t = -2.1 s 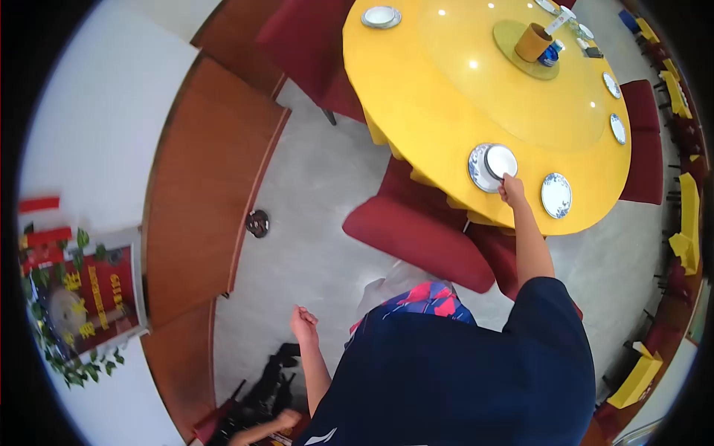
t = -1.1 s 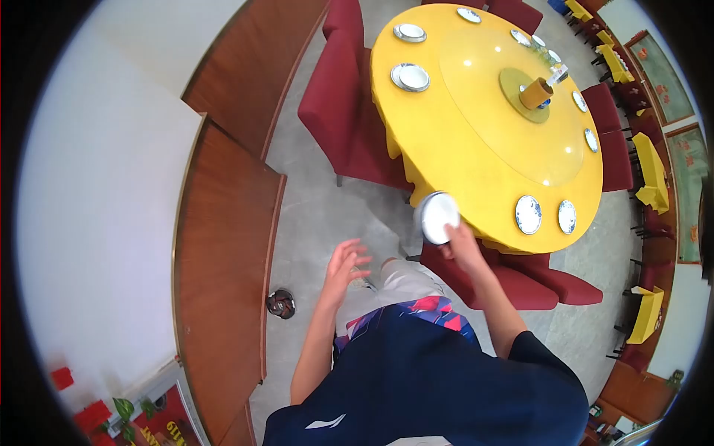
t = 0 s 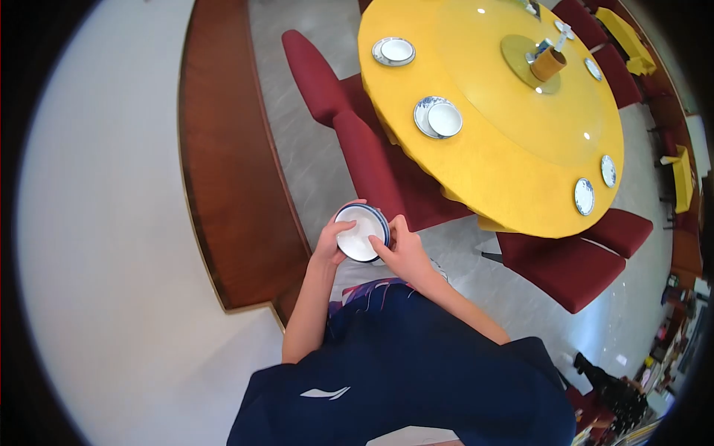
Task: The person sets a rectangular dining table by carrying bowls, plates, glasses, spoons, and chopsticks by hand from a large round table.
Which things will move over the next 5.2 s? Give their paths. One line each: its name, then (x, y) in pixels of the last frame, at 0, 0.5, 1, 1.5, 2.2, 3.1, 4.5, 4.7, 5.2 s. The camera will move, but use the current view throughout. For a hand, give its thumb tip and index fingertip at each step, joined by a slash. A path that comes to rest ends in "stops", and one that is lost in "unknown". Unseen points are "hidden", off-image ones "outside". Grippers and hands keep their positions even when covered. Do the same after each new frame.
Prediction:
stack of white blue-rimmed bowls: (361, 232) (292, 173) (272, 161) (258, 128) (265, 114) (262, 89) outside outside outside
white blue-rimmed bowl: (396, 49) (396, 49) (399, 55) (414, 65) (451, 124) (455, 119) outside outside outside
white blue-rimmed bowl: (444, 118) (444, 118) (444, 118) (444, 118) (444, 118) (451, 125) outside outside outside
left hand: (355, 222)/(365, 202) (283, 165)/(298, 150) (266, 153)/(276, 146) (254, 118)/(262, 112) (263, 103)/(275, 99) (260, 80)/(273, 79) outside outside outside
right hand: (371, 241)/(388, 234) (376, 129)/(369, 147) (398, 65)/(397, 75) (417, 79)/(414, 84) (449, 141)/(443, 147) (453, 132)/(459, 135) outside outside outside

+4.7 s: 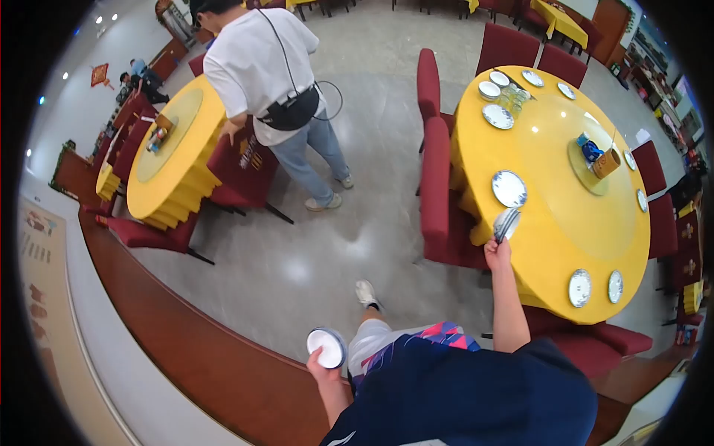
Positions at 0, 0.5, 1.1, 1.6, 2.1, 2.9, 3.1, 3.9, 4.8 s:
stack of white blue-rimmed bowls: (327, 348) (312, 201) (329, 100) (350, 60) (396, 35) (425, 26) (430, 22) (462, 15) (485, 23)
white blue-rimmed bowl: (509, 224) (476, 194) (469, 121) (476, 104) (497, 105) (499, 99) stops
white blue-rimmed bowl: (503, 223) (474, 199) (468, 128) (477, 112) (496, 113) (497, 106) stops
left hand: (320, 349)/(322, 336) (306, 194)/(316, 188) (325, 93)/(335, 96) (348, 55)/(355, 58) (398, 30)/(403, 34) (429, 22)/(434, 29) (434, 18)/(439, 25) (465, 12)/(467, 19) (489, 21)/(492, 28)
right hand: (502, 233)/(497, 232) (470, 206)/(471, 205) (464, 131)/(466, 132) (471, 114)/(474, 117) (495, 114)/(498, 120) (486, 84)/(477, 87) (484, 86)/(478, 88) (493, 97)/(488, 94) (494, 95)/(494, 105)

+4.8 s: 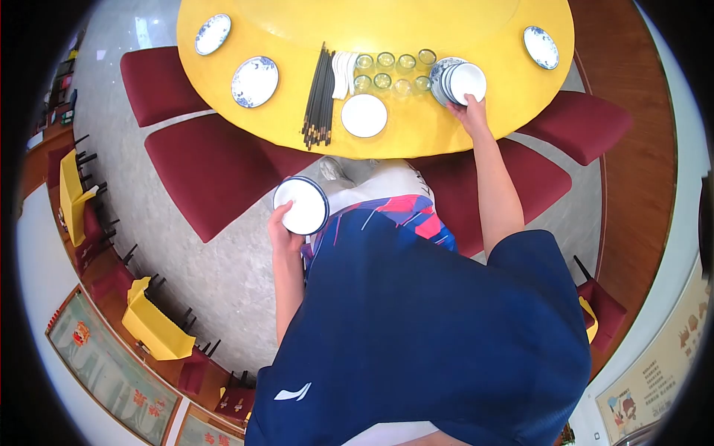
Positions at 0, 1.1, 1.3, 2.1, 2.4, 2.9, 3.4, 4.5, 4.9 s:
stack of white blue-rimmed bowls: (301, 205) (291, 204) (298, 196) (326, 163) (350, 141) (367, 113) (356, 123) (372, 117) (372, 118)
white blue-rimmed bowl: (462, 84) (422, 116) stops
white blue-rimmed bowl: (455, 84) (418, 115) stops
white blue-rimmed bowl: (467, 83) (425, 117) stops
short stack of white bowls: (364, 116) (364, 116) (364, 116) (367, 122) (382, 139) (382, 136) (371, 123) stops
left hand: (290, 204)/(291, 185) (278, 201)/(285, 189) (285, 193)/(290, 176) (316, 165)/(320, 144) (346, 145)/(349, 123) (361, 119)/(355, 105) (343, 120)/(344, 115) (360, 123)/(353, 107) (342, 132)/(334, 126)
right hand: (465, 94)/(468, 88) (421, 135)/(429, 139) (383, 140)/(386, 144) (376, 129)/(376, 146) (389, 144)/(387, 162) (392, 139)/(391, 157) (380, 128)/(383, 148) (384, 123)/(381, 136) (371, 157)/(375, 178)

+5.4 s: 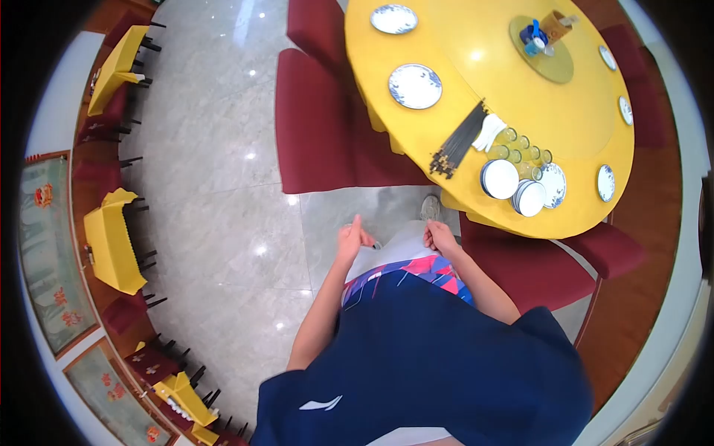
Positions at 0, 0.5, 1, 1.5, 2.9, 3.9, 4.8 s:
blue floral plate: (415, 86) (415, 86) (415, 86) (409, 76) (395, 24) (395, 38) (436, 34)
blue floral plate: (394, 19) (394, 19) (394, 19) (394, 19) (394, 19) (394, 40) (435, 34)
left hand: (357, 217)/(366, 239) (252, 289)/(260, 288) (246, 199)/(254, 201) (224, 132)/(230, 135) outside (396, 31)/(398, 34) (431, 23)/(433, 24)
right hand: (429, 219)/(425, 231) (375, 177)/(373, 183) (413, 97)/(406, 107) (405, 90)/(395, 92) (393, 36)/(383, 45) (401, 51)/(398, 56) (442, 46)/(441, 51)

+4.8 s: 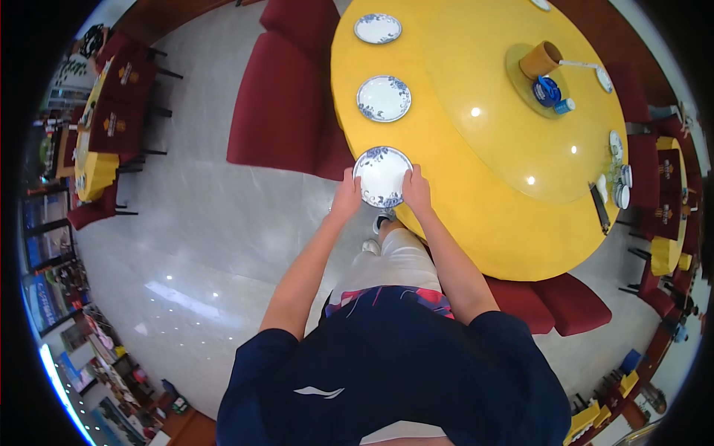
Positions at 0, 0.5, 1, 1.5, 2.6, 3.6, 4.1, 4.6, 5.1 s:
blue floral plate: (383, 176) (386, 111) (382, 100) stops
blue floral plate: (383, 177) (387, 109) (381, 99) stops
left hand: (358, 178)/(355, 172) (366, 99)/(361, 94) (365, 88)/(360, 81) (371, 83)/(366, 83) (179, 215)/(189, 226) (159, 198)/(170, 215) (154, 194)/(167, 214) (148, 192)/(163, 214) (139, 186)/(156, 210)
right hand: (407, 172)/(410, 172) (410, 114)/(415, 114) (401, 108)/(408, 108) (405, 111)/(414, 114) (409, 109)/(408, 116) (412, 106)/(405, 111) (411, 120)/(403, 123) (409, 129)/(402, 132) (403, 137)/(395, 139)

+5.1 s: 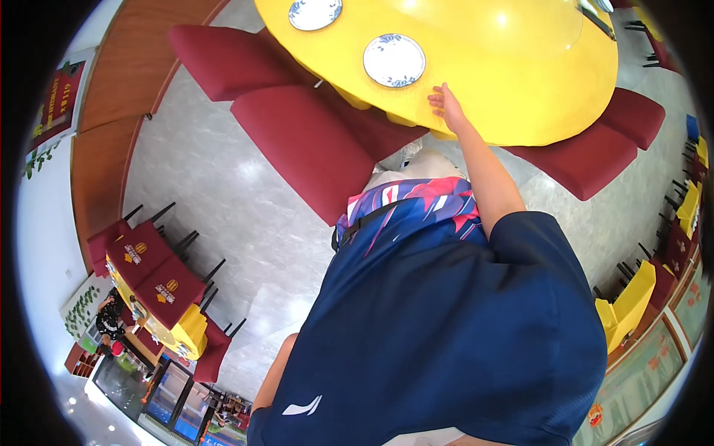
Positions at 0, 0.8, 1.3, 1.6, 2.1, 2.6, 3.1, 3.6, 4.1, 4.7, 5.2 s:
blue floral plate: (394, 60) (394, 60) (395, 74) (362, 97) (267, 132) (309, 30) (327, 26) (332, 29) (331, 30) (315, 17) (159, 46)
blue floral plate: (394, 61) (394, 61) (395, 75) (362, 98) (267, 133) (308, 31) (326, 27) (332, 30) (330, 30) (314, 18) (159, 46)
blue floral plate: (394, 61) (394, 61) (395, 75) (362, 98) (267, 133) (308, 31) (326, 27) (332, 30) (330, 30) (314, 18) (159, 46)
blue floral plate: (315, 11) (315, 11) (315, 11) (315, 11) (315, 11) (315, 11) (315, 11) (336, 32) (333, 33) (317, 23) (167, 47)
left hand: (286, 333)/(322, 330) (366, 57)/(350, 60) (372, 70)/(366, 72) (333, 89)/(332, 88) (235, 124)/(240, 119) (287, 17)/(292, 16) (308, 12)/(309, 14) (314, 18)/(316, 16) (312, 19)/(311, 16) (293, 3)/outside (146, 46)/(154, 36)
right hand: (444, 84)/(431, 88) (423, 47)/(424, 49) (421, 62)/(423, 65) (395, 92)/(399, 90) (308, 125)/(318, 118) (333, 27)/(342, 27) (352, 21)/(362, 20) (355, 29)/(363, 25) (355, 27)/(364, 22) (339, 13)/(345, 11) (163, 36)/(172, 22)

